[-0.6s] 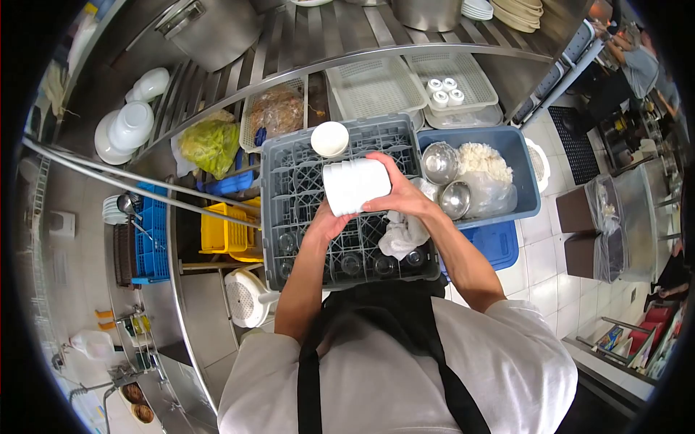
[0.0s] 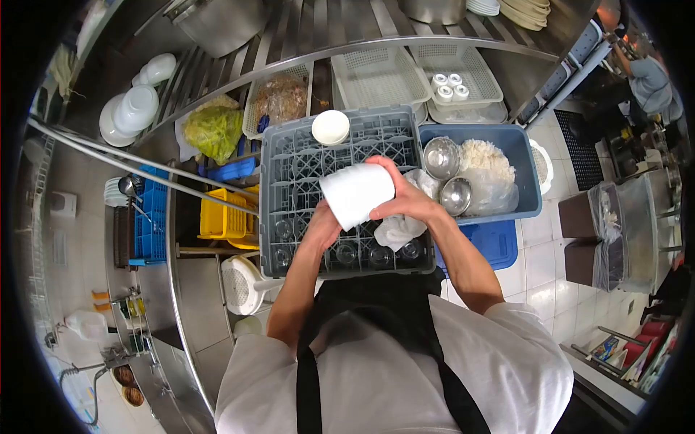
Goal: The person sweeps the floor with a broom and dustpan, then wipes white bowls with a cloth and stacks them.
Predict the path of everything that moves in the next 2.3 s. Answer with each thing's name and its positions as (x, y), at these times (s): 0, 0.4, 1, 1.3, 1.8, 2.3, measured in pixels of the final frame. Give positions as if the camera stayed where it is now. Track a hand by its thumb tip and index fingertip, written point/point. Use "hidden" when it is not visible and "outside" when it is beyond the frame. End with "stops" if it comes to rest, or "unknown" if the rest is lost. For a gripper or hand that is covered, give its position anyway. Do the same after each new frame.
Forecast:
stack of white bowls: (357, 194) (322, 221) (299, 228) (302, 257) (279, 242) (282, 239)
white cloth: (404, 222) (404, 222) (306, 218) (269, 247) (347, 202) (349, 177)
left hand: (350, 195)/(354, 185) (326, 213)/(341, 200) (289, 223)/(305, 216) (304, 246)/(327, 243) (271, 237)/(289, 227) (273, 242)/(276, 214)
right hand: (374, 216)/(368, 163) (334, 227)/(341, 188) (330, 253)/(337, 226) (280, 250)/(289, 230) (356, 216)/(371, 200) (282, 247)/(307, 217)

